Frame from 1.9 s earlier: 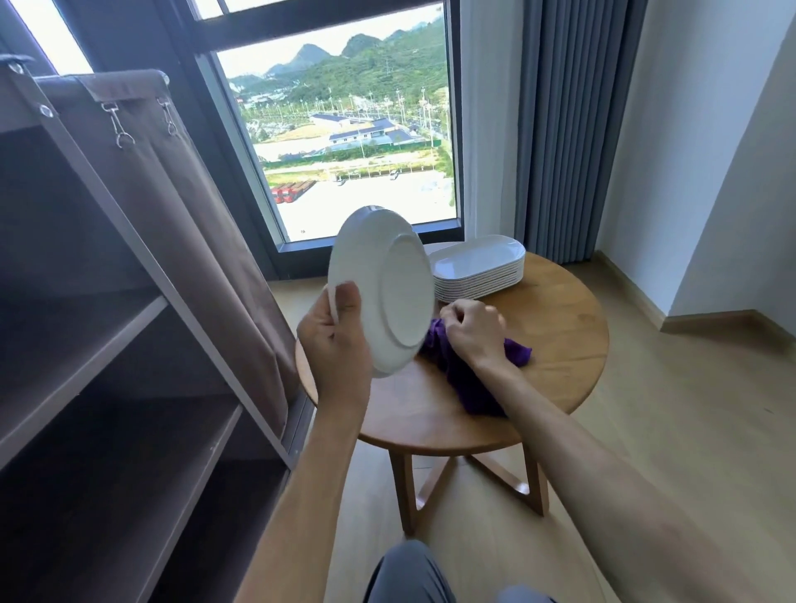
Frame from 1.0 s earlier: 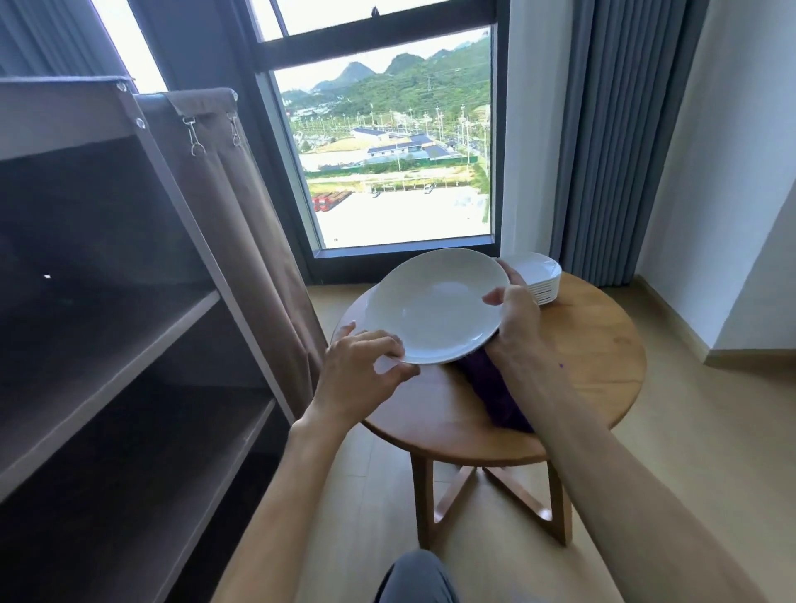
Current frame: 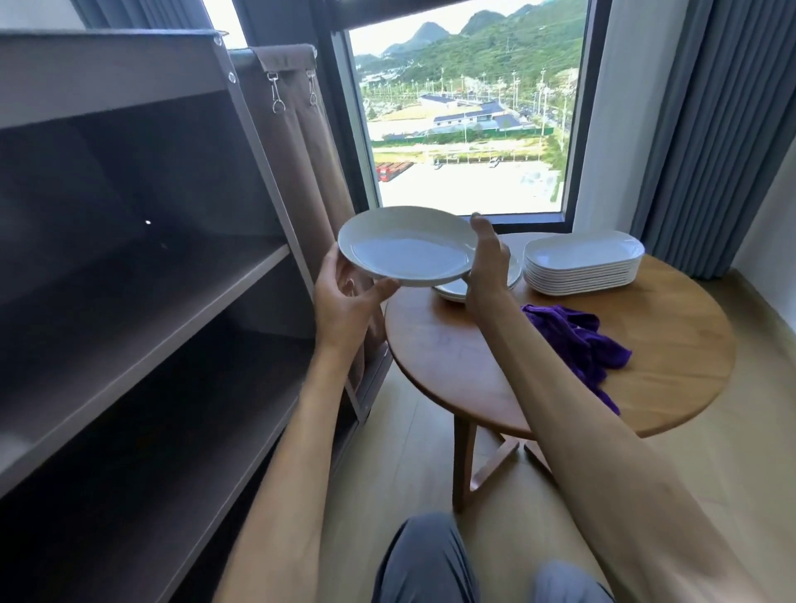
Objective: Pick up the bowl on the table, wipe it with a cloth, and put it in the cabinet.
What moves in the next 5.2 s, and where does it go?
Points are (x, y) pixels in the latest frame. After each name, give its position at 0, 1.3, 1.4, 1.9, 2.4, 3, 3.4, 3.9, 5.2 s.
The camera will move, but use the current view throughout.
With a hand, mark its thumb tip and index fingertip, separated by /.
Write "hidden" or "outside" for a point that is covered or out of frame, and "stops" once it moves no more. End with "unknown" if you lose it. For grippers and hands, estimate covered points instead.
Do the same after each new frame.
round white shallow bowl: (408, 245) outside outside outside outside outside hidden hidden hidden
round white shallow bowl: (460, 287) (460, 287) (460, 287) (460, 287) (460, 287) (460, 287) (460, 287) (475, 266) (460, 265)
purple cloth: (576, 344) (576, 344) (576, 344) (576, 344) (576, 344) (576, 344) (576, 344) (557, 324) (581, 316)
left hand: (405, 277)/(356, 239) outside outside outside outside outside (327, 274)/(311, 243) (455, 284)/(448, 296) (437, 299)/(432, 283)
right hand: (467, 219)/(460, 227) outside outside outside outside (86, 249)/(98, 276) (405, 229)/(396, 241) (537, 323)/(562, 319) (597, 275)/(603, 291)

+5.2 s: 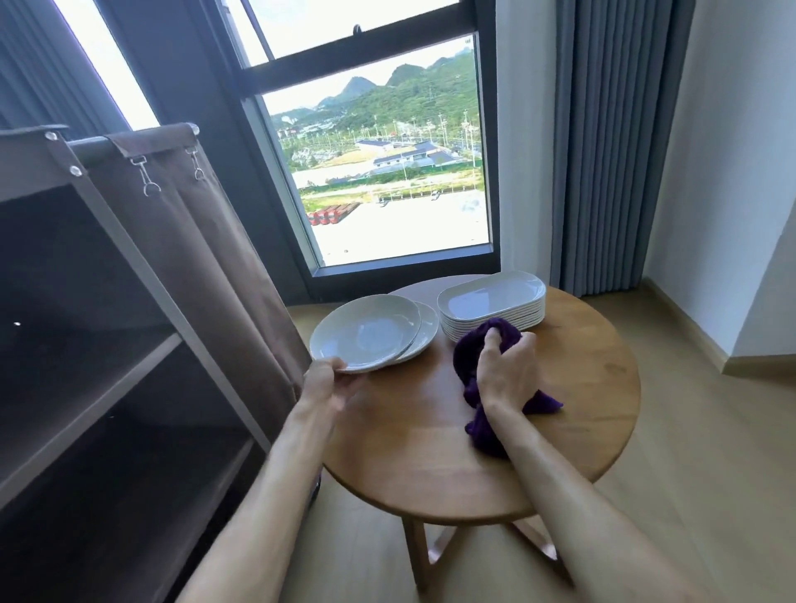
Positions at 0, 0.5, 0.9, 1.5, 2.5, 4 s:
round white shallow bowl: (364, 333) (351, 348) (361, 345) (352, 383) (337, 368) (350, 379)
purple cloth: (483, 379) (382, 385) (415, 363) (403, 376) (376, 417) (381, 472)
left hand: (347, 371)/(344, 352) (363, 399)/(342, 373) (384, 411)/(341, 369) (346, 424)/(344, 364) (306, 364)/(328, 352) (326, 387)/(337, 372)
right hand: (499, 328)/(509, 341) (378, 325)/(383, 329) (396, 378)/(437, 359) (402, 387)/(418, 368) (384, 423)/(397, 404) (368, 429)/(371, 420)

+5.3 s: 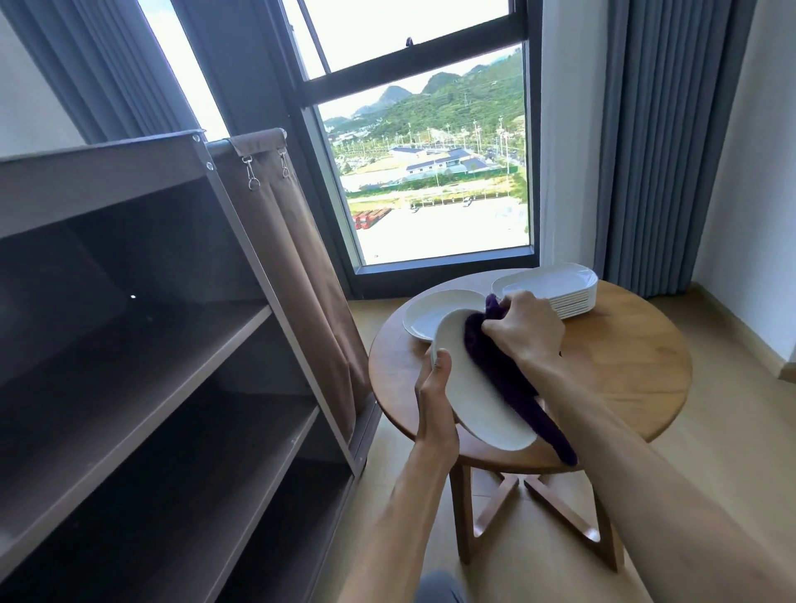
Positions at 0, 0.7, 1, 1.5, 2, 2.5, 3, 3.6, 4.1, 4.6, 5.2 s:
round white shallow bowl: (476, 383) (441, 352) (465, 374) (432, 291) (460, 361) (491, 386) (444, 341) (488, 397) (450, 332) (428, 348) (489, 368)
purple cloth: (504, 368) (495, 410) (505, 378) (460, 361) (514, 397) (480, 343) (489, 413) (482, 356) (496, 405) (525, 329) (551, 305)
left hand: (456, 342)/(453, 335) (425, 363)/(420, 338) (447, 378)/(442, 341) (405, 319)/(429, 316) (434, 343)/(418, 322) (454, 333)/(450, 319) (417, 343)/(419, 334) (458, 345)/(452, 332) (420, 330)/(424, 327) (384, 371)/(397, 358) (465, 397)/(478, 388)
right hand: (490, 319)/(495, 320) (472, 386)/(482, 372) (492, 322)/(501, 325) (427, 337)/(443, 332) (497, 355)/(505, 350) (455, 308)/(467, 300) (461, 388)/(471, 378) (462, 314)/(474, 314) (460, 384)/(471, 371) (546, 286)/(537, 288) (513, 284)/(510, 317)

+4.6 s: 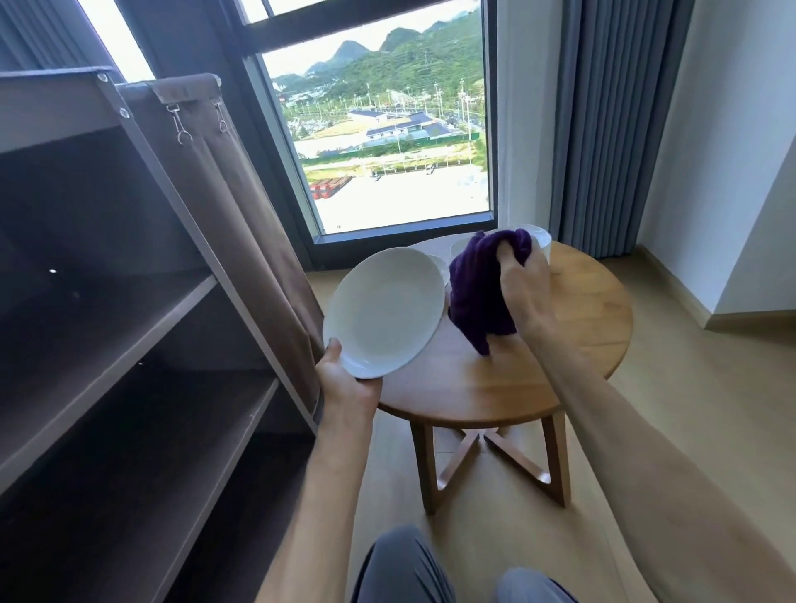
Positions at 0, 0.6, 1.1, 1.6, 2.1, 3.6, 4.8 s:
round white shallow bowl: (384, 312) (445, 328) (435, 318) (436, 304) (409, 321) (415, 330) (424, 310)
purple cloth: (480, 288) (504, 262) (510, 271) (487, 229) (428, 268) (454, 300) (472, 282)
left hand: (339, 338)/(353, 324) (423, 359)/(435, 350) (436, 309)/(444, 296) (451, 321)/(435, 308) (419, 292)/(412, 281) (420, 291)/(415, 296) (407, 286)/(405, 286)
right hand: (500, 244)/(491, 246) (466, 242)/(464, 276) (470, 214)/(471, 259) (443, 197)/(441, 243) (428, 218)/(431, 196) (418, 251)/(451, 274) (456, 215)/(456, 241)

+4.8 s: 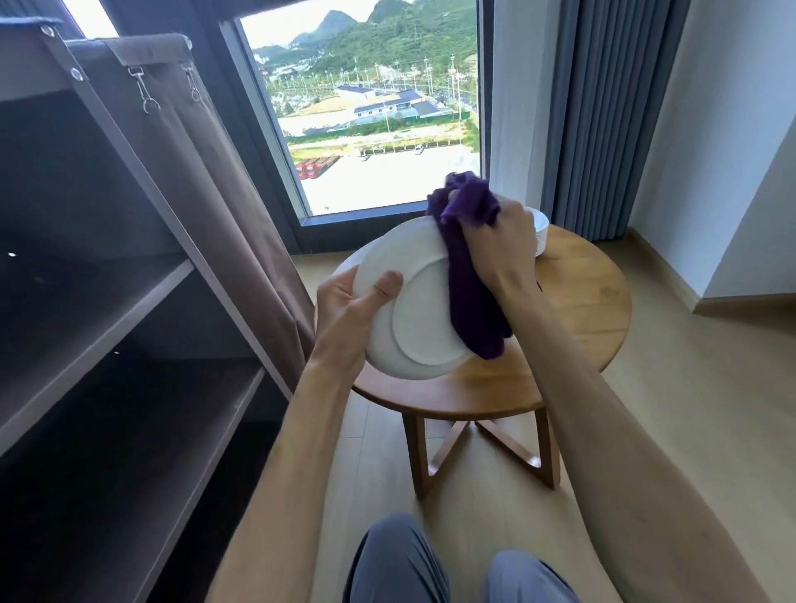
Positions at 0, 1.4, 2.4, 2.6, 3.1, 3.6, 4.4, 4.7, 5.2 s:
round white shallow bowl: (418, 298) (428, 288) (429, 282) (432, 322) (430, 278) (445, 230) (433, 306) (421, 300) (384, 264)
purple cloth: (470, 269) (488, 327) (497, 317) (506, 300) (495, 285) (473, 316) (521, 310) (509, 248) (484, 288)
left hand: (400, 273)/(397, 273) (394, 308)/(394, 282) (387, 299)/(388, 287) (388, 287)/(390, 278) (395, 266)/(390, 260) (452, 256)/(440, 260) (380, 309)/(393, 278) (366, 300)/(374, 271) (362, 292)/(351, 267)
right hand: (454, 195)/(452, 224) (502, 244)/(492, 268) (498, 225)/(493, 257) (443, 240)/(453, 251) (504, 204)/(484, 234) (498, 227)/(479, 254) (468, 257)/(476, 248) (470, 242)/(480, 250) (445, 288)/(453, 315)

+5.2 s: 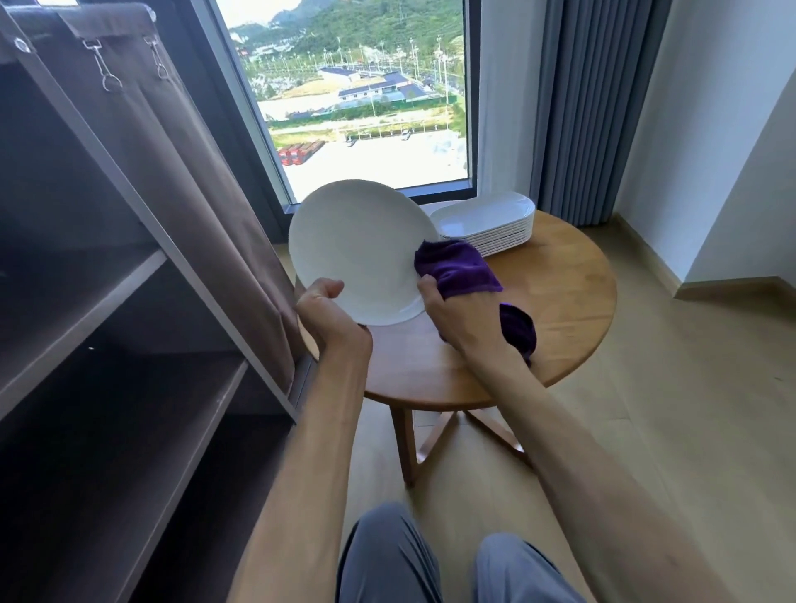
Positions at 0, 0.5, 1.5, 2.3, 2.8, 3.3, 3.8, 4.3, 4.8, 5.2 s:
round white shallow bowl: (366, 252) (296, 262) outside hidden hidden hidden hidden hidden hidden hidden
purple cloth: (470, 276) (469, 334) (483, 321) stops
left hand: (344, 282)/(332, 256) (285, 296)/(262, 263) outside unknown
right hand: (431, 276)/(438, 304) (414, 306)/(447, 313) (129, 226)/(126, 248) outside outside outside (414, 302)/(423, 288) (413, 301)/(430, 284) (420, 305)/(426, 301) (428, 293)/(431, 299)

